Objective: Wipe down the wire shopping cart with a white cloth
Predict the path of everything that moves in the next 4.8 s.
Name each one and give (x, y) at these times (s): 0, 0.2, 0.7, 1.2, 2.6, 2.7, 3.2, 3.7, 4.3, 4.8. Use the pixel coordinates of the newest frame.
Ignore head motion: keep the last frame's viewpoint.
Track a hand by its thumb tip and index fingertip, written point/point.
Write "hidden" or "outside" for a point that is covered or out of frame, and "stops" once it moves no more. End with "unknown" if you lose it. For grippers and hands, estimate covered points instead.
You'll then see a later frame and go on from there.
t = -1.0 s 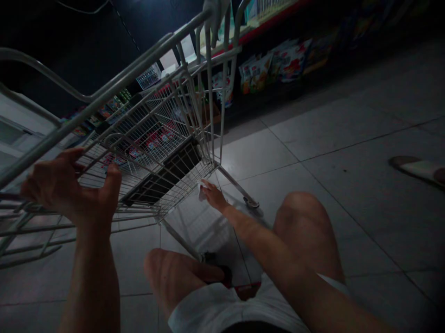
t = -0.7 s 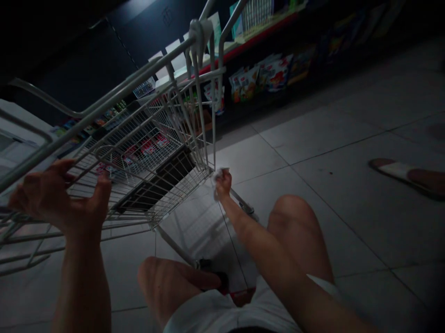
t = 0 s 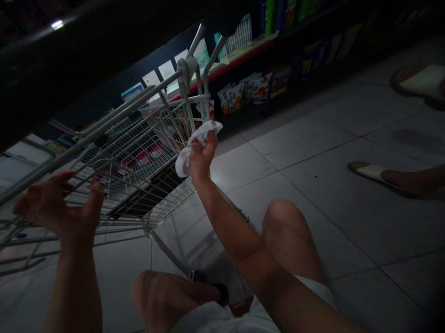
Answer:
wire shopping cart: (136, 166) (135, 170) (121, 176) (116, 183) (2, 264) (6, 267) (12, 256) (7, 260) (80, 214) (124, 188)
white cloth: (195, 145) (203, 152) (196, 122) (179, 121) (186, 179) (210, 158) (187, 184) (185, 196) (184, 206) (200, 227)
left hand: (102, 187)/(77, 174) (99, 190)/(74, 177) (88, 198)/(67, 186) (77, 201)/(60, 189) (125, 173)/(79, 125) (125, 152)/(99, 104) (152, 126)/(127, 116) (105, 159)/(99, 143) (39, 208)/(53, 175) outside/(30, 191)
right hand: (192, 143)/(198, 126) (197, 161)/(200, 145) (185, 135)/(188, 99) (180, 152)/(167, 120) (184, 180)/(182, 167) (203, 163)/(199, 152) (177, 190)/(177, 185) unknown

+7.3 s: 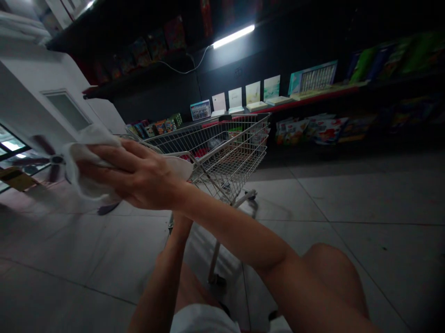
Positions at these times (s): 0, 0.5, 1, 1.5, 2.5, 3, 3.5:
wire shopping cart: (209, 159) (207, 161) (200, 160) (197, 159) (201, 166) stops
white cloth: (101, 159) (117, 168) (197, 171) (194, 179) (200, 179) (217, 162) (208, 209)
left hand: (186, 188)/(187, 183) (188, 191)/(186, 189) (182, 189)/(183, 182) (173, 188)/(176, 184) (157, 189)/(152, 187) (180, 197)/(185, 189) (189, 169)/(180, 172)
right hand: (112, 180)/(86, 169) (127, 190)/(100, 186) (196, 184)/(186, 178) (198, 187)/(188, 185) (202, 190)/(198, 189) (209, 177)/(204, 166) (209, 214)/(204, 213)

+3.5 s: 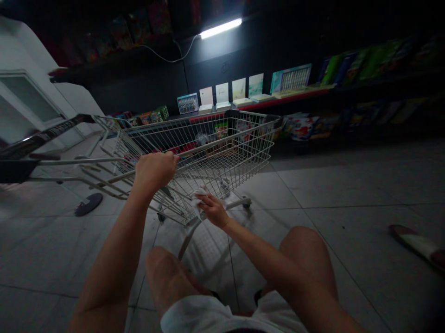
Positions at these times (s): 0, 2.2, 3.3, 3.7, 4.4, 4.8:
white cloth: (199, 201) (210, 207) (229, 174) (208, 150) (218, 154) (222, 156)
right hand: (200, 205)/(195, 205) (211, 196)/(211, 196) (222, 175)/(221, 169) (194, 161)/(198, 147) unknown

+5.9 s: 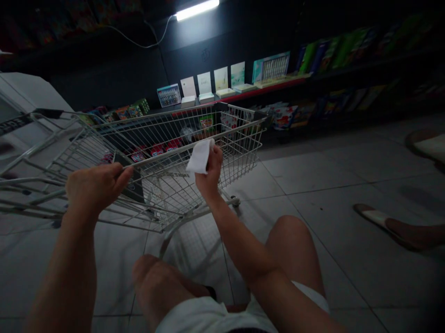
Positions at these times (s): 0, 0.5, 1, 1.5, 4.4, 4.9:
wire shopping cart: (167, 159) (166, 158) (169, 159) (162, 167) (166, 173) (166, 173)
white cloth: (200, 156) (216, 184) (212, 172) (197, 187) (225, 231) (202, 238)
left hand: (131, 171)/(115, 179) (190, 151)/(181, 148) (188, 155)/(181, 149) (198, 203)/(184, 189) (201, 238)/(202, 235) (209, 235)/(215, 239)
right hand: (196, 162)/(199, 147) (212, 186)/(210, 181) (210, 167)/(210, 161) (198, 195)/(193, 189) (224, 220)/(229, 225) (210, 239)/(210, 219)

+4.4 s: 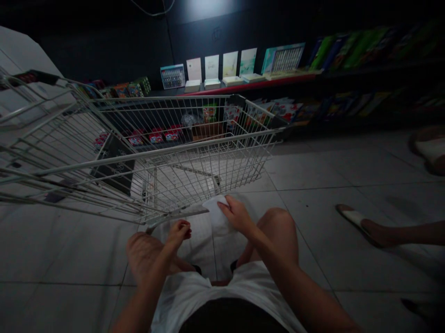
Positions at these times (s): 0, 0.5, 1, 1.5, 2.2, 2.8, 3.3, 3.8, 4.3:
wire shopping cart: (167, 153) (167, 153) (167, 153) (167, 153) (168, 158) (167, 157) (167, 152) (169, 150) (172, 142)
white cloth: (218, 213) (196, 218) (199, 201) (205, 173) (144, 157) (222, 146) (206, 150) (190, 154) (185, 155)
left hand: (195, 218)/(195, 215) (203, 215)/(207, 219) unknown
right hand: (218, 203)/(222, 208) (203, 218)/(205, 201) (213, 204)/(214, 205) (213, 177)/(215, 173) (144, 162)/(140, 149) (211, 140)/(217, 135) (131, 159)/(134, 149) (190, 170)/(181, 164) (189, 174)/(178, 170)

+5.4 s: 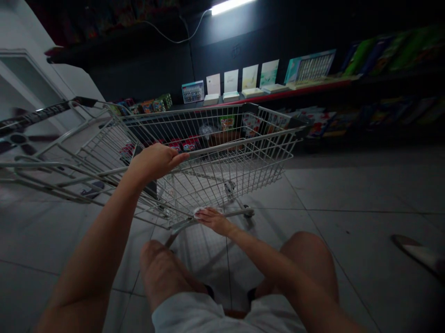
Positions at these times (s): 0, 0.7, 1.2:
wire shopping cart: (191, 155) (199, 150) (205, 147)
white cloth: (200, 213) (209, 206) (216, 162)
right hand: (202, 221)/(196, 220) (217, 217)/(213, 218) (219, 175)/(208, 174)

